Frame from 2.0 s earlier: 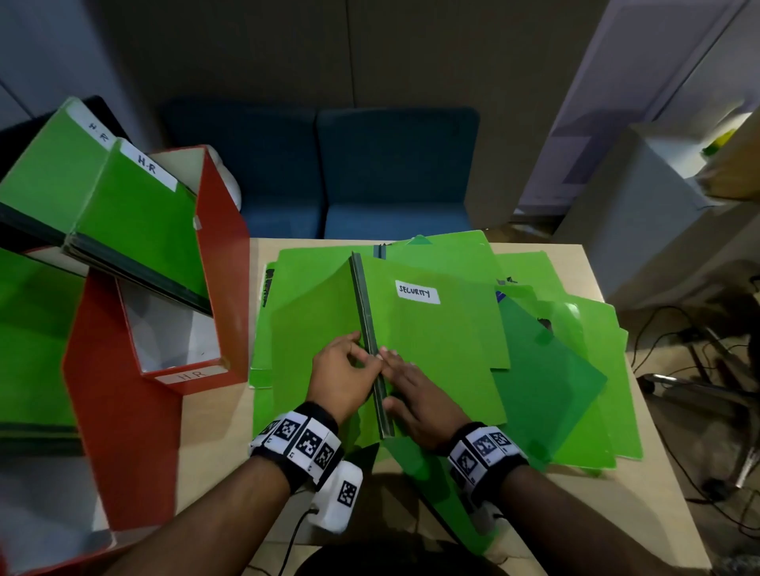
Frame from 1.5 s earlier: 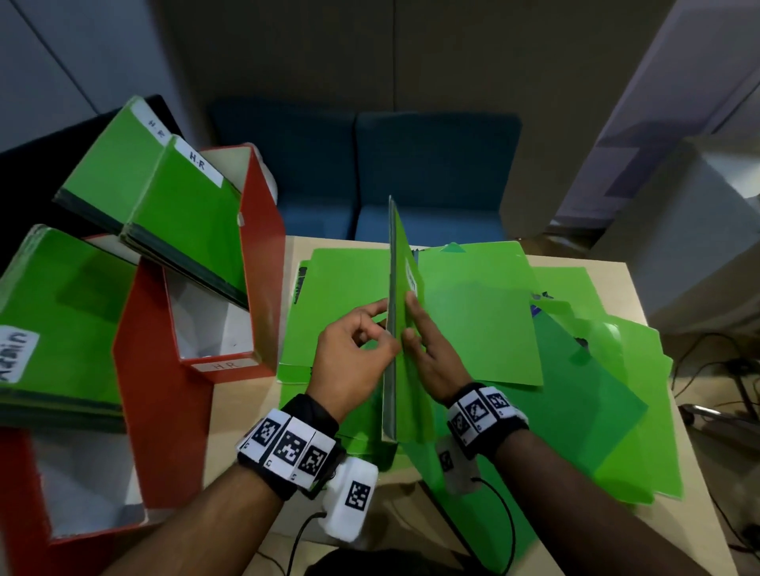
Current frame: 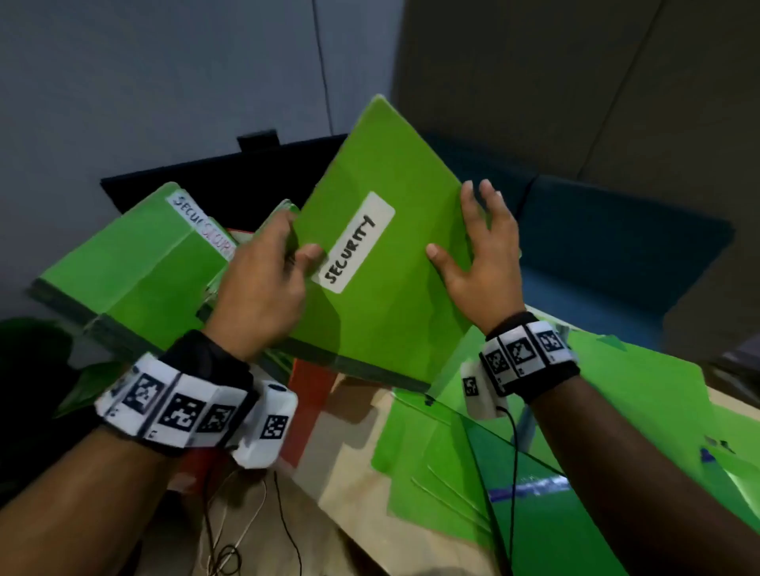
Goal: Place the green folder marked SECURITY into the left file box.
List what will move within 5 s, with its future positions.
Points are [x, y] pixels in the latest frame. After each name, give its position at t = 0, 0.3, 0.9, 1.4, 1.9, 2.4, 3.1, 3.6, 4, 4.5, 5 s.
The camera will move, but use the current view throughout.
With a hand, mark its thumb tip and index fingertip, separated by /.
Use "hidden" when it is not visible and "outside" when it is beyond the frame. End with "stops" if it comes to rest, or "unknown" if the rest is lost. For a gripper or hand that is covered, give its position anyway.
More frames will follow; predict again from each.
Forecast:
green folder with black SECURITY label: [374, 255] [238, 176] outside [144, 275] [189, 290] [195, 286] [179, 296] stops
green folder with red SECURITY label: [570, 386] [570, 386] [570, 386] [570, 386] [570, 386] [570, 386] [570, 386] [541, 387] [549, 400] [548, 432] [550, 426]
left hand: [319, 245]/[311, 236] [108, 183]/[97, 165] outside [89, 276]/[83, 248] [144, 300]/[155, 273] [127, 294]/[145, 274] [335, 307]/[357, 298] [478, 408]/[494, 399] [479, 462]/[498, 420] [464, 479]/[489, 444] [478, 479]/[490, 440]
right hand: [431, 245]/[466, 188] [282, 260]/[292, 198] [92, 337]/[67, 285] [131, 357]/[156, 303] [149, 375]/[164, 310] [161, 366]/[162, 320] [370, 355]/[353, 343] [554, 473]/[544, 429] [569, 507]/[568, 467] [577, 532]/[584, 487] [610, 522]/[600, 485]

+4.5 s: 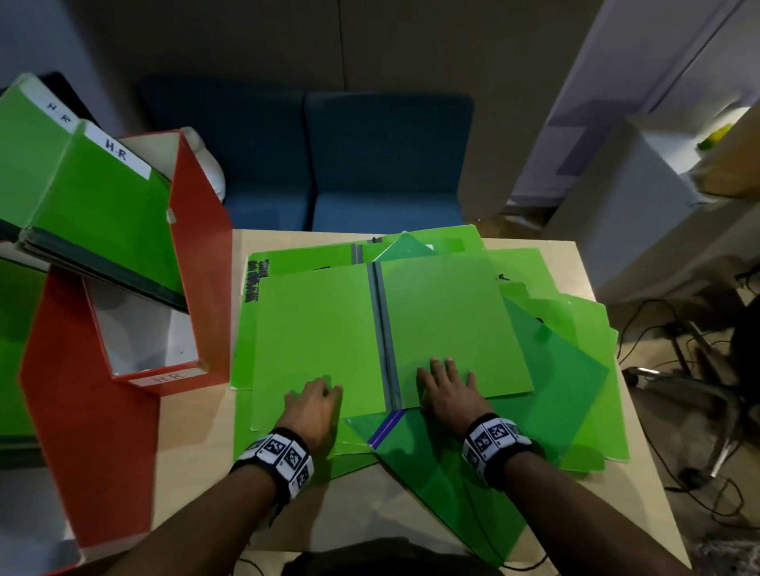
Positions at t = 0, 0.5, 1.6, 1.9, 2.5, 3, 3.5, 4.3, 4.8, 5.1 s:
green folder with red SECURITY label: [385, 338] [381, 336] [400, 282] [402, 281] [348, 292] [341, 234] [315, 207] outside outside hidden
left hand: [328, 423]/[339, 379] [334, 418]/[334, 377] [265, 245]/[274, 235] [288, 226]/[296, 212] [328, 223]/[331, 207] [274, 255]/[232, 193] [237, 284]/[196, 249] outside unknown
right hand: [426, 406]/[422, 368] [440, 386]/[427, 361] [457, 227]/[458, 215] [448, 200]/[464, 183] [388, 247]/[384, 213] [445, 206]/[431, 180] [454, 206]/[448, 185] [214, 234]/[228, 204] outside outside

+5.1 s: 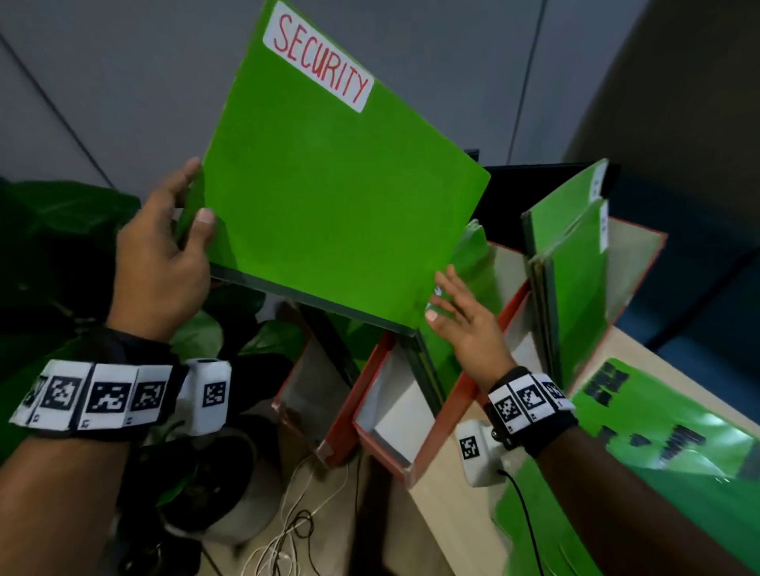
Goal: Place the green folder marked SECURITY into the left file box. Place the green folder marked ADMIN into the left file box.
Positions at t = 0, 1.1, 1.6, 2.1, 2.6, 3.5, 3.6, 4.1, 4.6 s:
green folder with red SECURITY label: [332, 184] [348, 266] [361, 276] [372, 275] [383, 290] stops
dark green ADMIN folder with purple spine: [701, 511] [701, 511] [701, 511] [701, 511] [701, 511] outside outside outside outside
left hand: [209, 209]/[197, 156] [302, 259]/[309, 233] [315, 289]/[328, 258] [334, 289]/[337, 254] [499, 301]/[507, 286] outside outside outside outside/[660, 570]
right hand: [426, 316]/[435, 274] [320, 357]/[341, 317] [316, 362]/[330, 316] [337, 349]/[331, 338] [559, 373]/[542, 361] outside outside outside outside

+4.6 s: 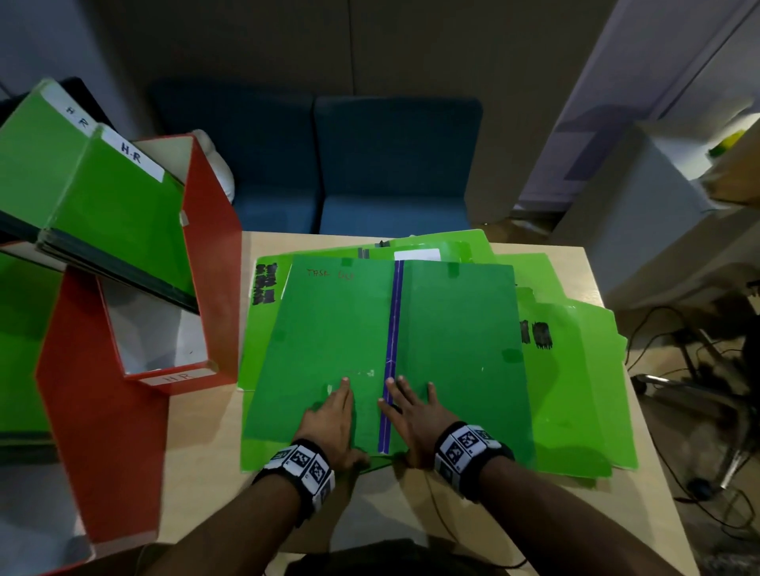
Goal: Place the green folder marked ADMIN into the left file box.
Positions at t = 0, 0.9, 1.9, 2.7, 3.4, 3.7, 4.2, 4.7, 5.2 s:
dark green ADMIN folder with purple spine: [392, 354] [407, 327] [479, 301] [382, 233] [76, 164] outside hidden hidden outside
stack of green Admin folders: [24, 356] [24, 356] [24, 356] [24, 356] [24, 356] [24, 356] outside [18, 327] [52, 312]
left hand: [372, 457]/[350, 382] [321, 321]/[348, 318] [379, 346]/[409, 303] [215, 255]/[192, 178] outside outside unknown
right hand: [405, 457]/[380, 397] [405, 360]/[405, 338] [474, 285]/[495, 265] [510, 284]/[507, 253] [303, 244]/[341, 220] [106, 242]/[159, 194] outside outside outside

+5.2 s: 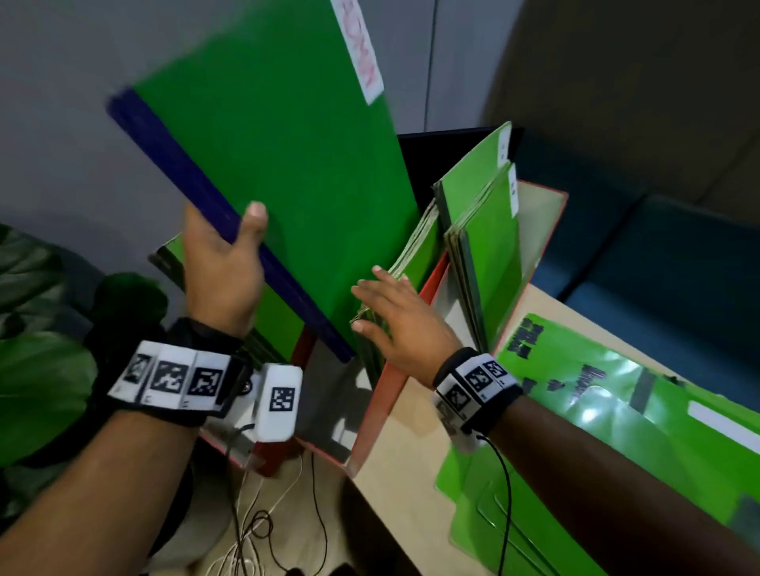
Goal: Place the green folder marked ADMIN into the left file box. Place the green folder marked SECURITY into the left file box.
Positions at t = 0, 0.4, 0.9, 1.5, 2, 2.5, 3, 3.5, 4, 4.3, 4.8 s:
dark green ADMIN folder with purple spine: [291, 178] [345, 219] [328, 221] [340, 231] stops
green Security folder with black scribbles: [677, 499] [677, 499] [677, 499] [677, 499] outside outside outside outside outside outside outside
stack of green Admin folders: [404, 273] [400, 264] [380, 267] [369, 286] stops
left hand: [256, 204]/[228, 185] [323, 257]/[298, 226] [314, 259]/[282, 231] [524, 384]/[546, 344] outside outside/[616, 557] outside/[593, 550] outside outside [719, 551]/[725, 550] [691, 429]/outside
right hand: [355, 319]/[355, 283] [352, 315]/[345, 281] [328, 319]/[320, 261] [551, 404]/[554, 360] outside outside outside outside outside outside outside

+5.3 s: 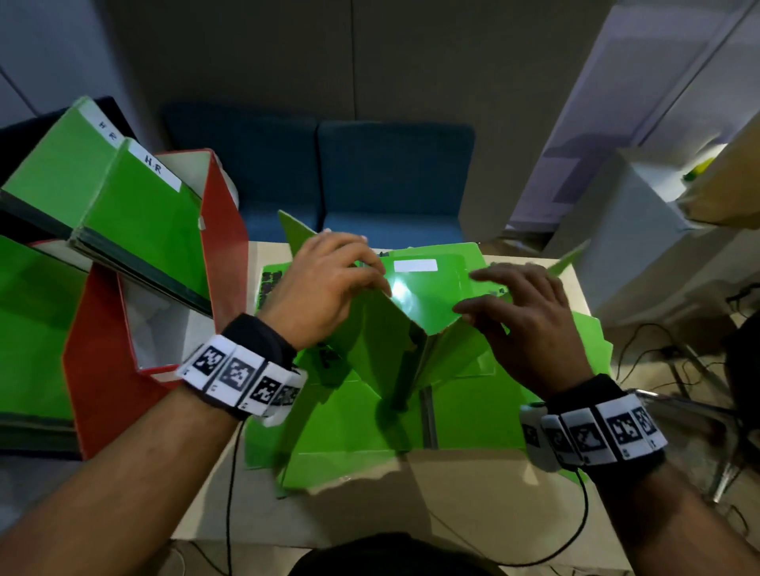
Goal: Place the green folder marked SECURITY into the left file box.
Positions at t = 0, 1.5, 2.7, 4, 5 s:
green Security folder with black scribbles: [413, 350] [415, 263] outside outside outside
left hand: [363, 280]/[386, 287] [306, 295]/[296, 279] outside outside outside
right hand: [466, 311]/[460, 305] [496, 270]/[499, 272] outside outside outside

